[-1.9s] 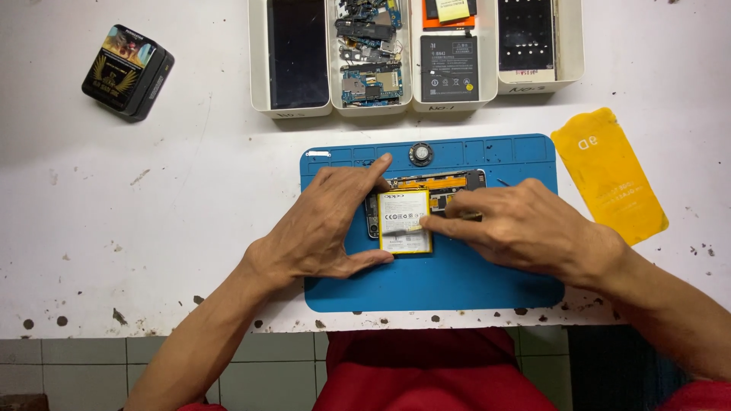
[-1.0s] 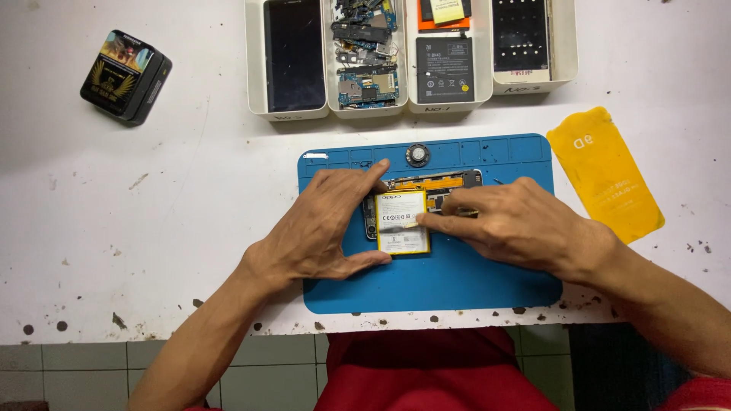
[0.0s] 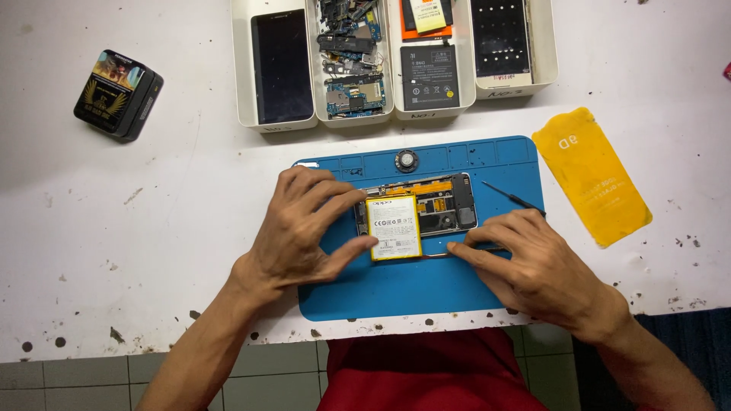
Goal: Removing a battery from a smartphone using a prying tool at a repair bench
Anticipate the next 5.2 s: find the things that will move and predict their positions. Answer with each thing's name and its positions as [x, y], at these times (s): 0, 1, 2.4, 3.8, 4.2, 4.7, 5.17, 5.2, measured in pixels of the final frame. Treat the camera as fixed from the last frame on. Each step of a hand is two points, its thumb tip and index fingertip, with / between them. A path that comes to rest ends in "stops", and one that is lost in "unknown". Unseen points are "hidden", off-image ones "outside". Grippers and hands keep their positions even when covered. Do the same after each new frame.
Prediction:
double-ended metal prying tool: [477, 250] [489, 212] [467, 150] [473, 148] [471, 160] [471, 164] [471, 183] [474, 182]
left hand: [376, 241]/[362, 197] [390, 263]/[400, 215] [392, 262]/[401, 214] [391, 262]/[400, 213] [391, 262]/[400, 214] [391, 263]/[399, 213] [391, 264]/[397, 210] [391, 265]/[396, 209]
right hand: [474, 266]/[449, 247] [473, 227]/[464, 210] [451, 191]/[429, 189] [452, 184]/[432, 182] [457, 198]/[437, 196] [450, 204]/[433, 199] [452, 228]/[435, 220] [453, 227]/[437, 219]

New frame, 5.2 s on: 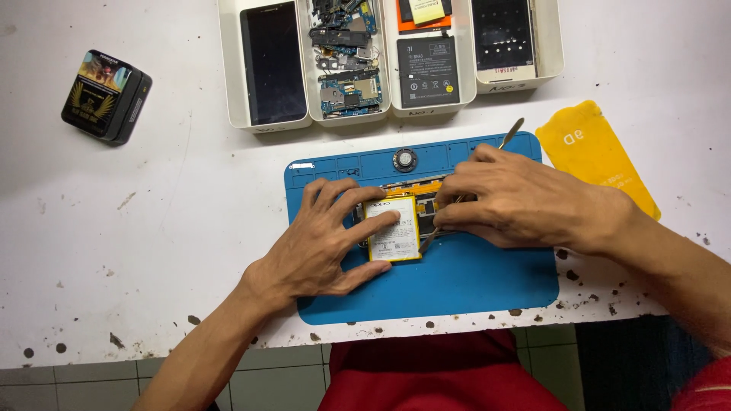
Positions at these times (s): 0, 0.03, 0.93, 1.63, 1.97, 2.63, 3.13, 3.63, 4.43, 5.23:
yellow-edged phone battery: [393, 229] [392, 230] [394, 236] [417, 224] [415, 227] [419, 236] [414, 233] [406, 223] [406, 230] [415, 248]
double-ended metal prying tool: [472, 186] [475, 185] [486, 257] stops
left hand: [390, 268]/[395, 213] [390, 269]/[394, 211] [392, 269]/[376, 213] [414, 230]/[405, 238] [406, 237]/[403, 234] [404, 246]/[405, 244] [400, 229]/[396, 239] [381, 219]/[403, 195] [374, 210]/[405, 218] [398, 234]/[413, 232]
right hand: [453, 230]/[435, 222] [454, 229]/[438, 220] [440, 253]/[436, 201] [422, 223]/[409, 218] [421, 238]/[409, 226] [426, 246]/[407, 235] [421, 244]/[409, 244] [431, 224]/[413, 220] [429, 225]/[420, 198] [428, 254]/[419, 246]

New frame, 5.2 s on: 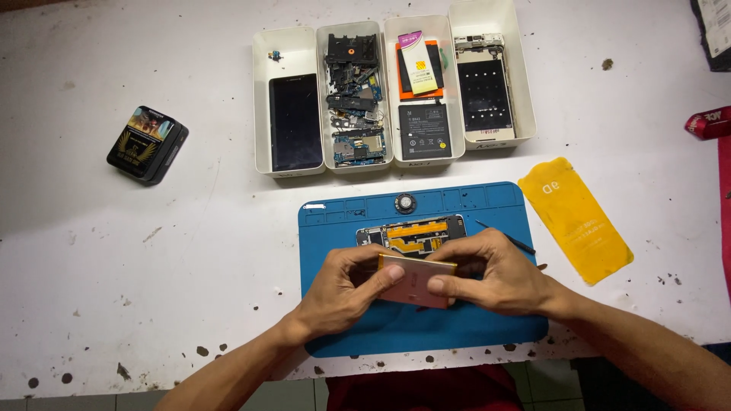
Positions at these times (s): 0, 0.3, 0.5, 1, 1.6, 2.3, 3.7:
yellow-edged phone battery: [416, 281] [415, 274] [416, 274] [410, 310] [451, 263] [432, 110] [423, 131]
left hand: [401, 267]/[414, 266] [408, 289]/[414, 264] [406, 284]/[411, 270] [405, 307]/[403, 249] [384, 290]/[383, 238] [372, 303]/[367, 233] [370, 289]/[367, 234]
right hand: [428, 287]/[419, 280] [426, 284]/[420, 271] [429, 286]/[424, 281] [432, 360]/[398, 257] [466, 323]/[438, 216] [443, 142]/[424, 73] [431, 158]/[413, 100]

